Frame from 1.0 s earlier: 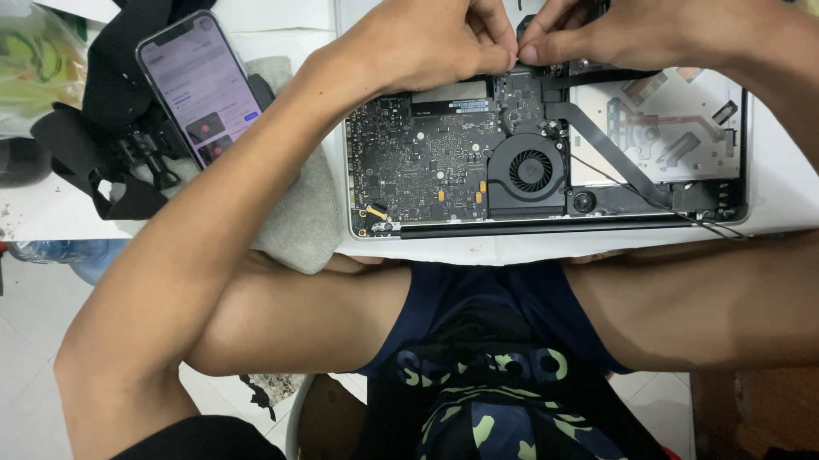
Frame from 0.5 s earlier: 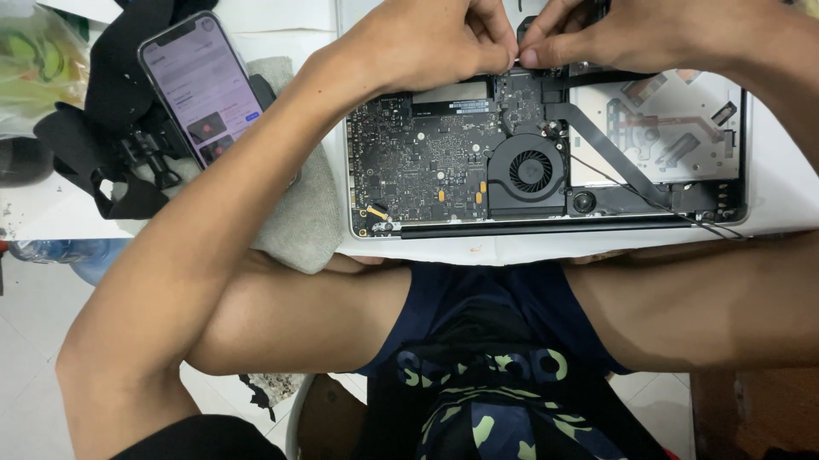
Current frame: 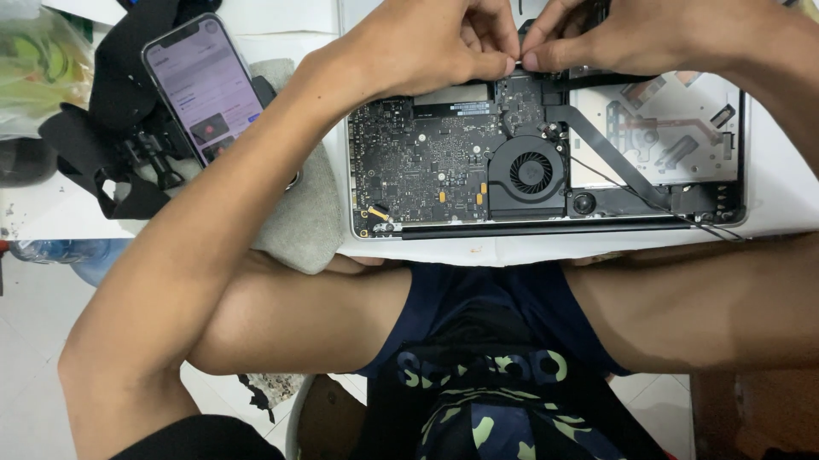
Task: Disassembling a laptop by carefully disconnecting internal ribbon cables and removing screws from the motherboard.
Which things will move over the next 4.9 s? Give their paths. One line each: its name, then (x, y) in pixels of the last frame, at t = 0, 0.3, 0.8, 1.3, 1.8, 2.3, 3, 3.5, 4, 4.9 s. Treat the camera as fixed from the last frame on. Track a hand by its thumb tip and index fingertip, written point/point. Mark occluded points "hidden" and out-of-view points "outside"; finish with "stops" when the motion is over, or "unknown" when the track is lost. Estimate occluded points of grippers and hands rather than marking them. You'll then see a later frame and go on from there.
left hand: (511, 70)/(511, 68) (505, 76)/(511, 72) (499, 76)/(506, 77) (495, 73)/(505, 73) (497, 74)/(503, 66) (495, 72)/(506, 69) (494, 72)/(505, 68) (500, 56)/(505, 42) (513, 79)/(515, 72) (501, 69)/(501, 74)
right hand: (531, 65)/(521, 59) (532, 62)/(523, 60) (539, 80)/(535, 52) (536, 77)/(534, 59) (538, 76)/(524, 60) (535, 78)/(526, 62) (533, 78)/(529, 60) (532, 77)/(528, 65) (560, 60)/(545, 45) (562, 83)/(540, 62)

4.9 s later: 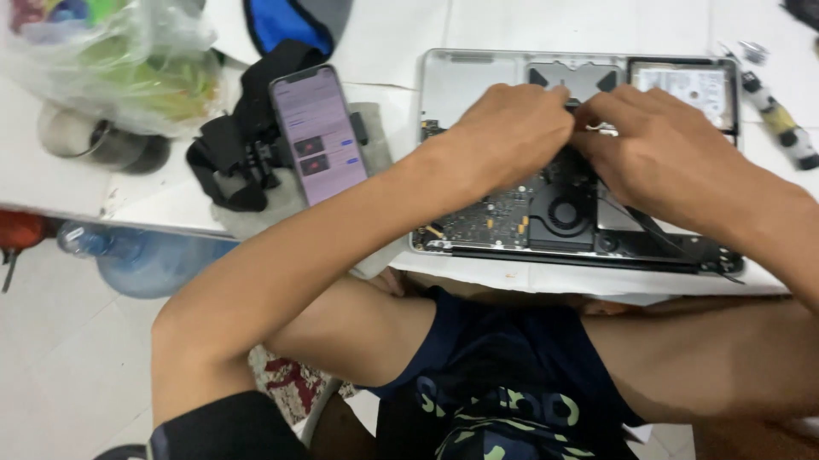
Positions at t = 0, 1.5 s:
left hand: (546, 135)/(543, 139) (544, 173)/(539, 146)
right hand: (594, 150)/(578, 134) (595, 128)/(578, 124)

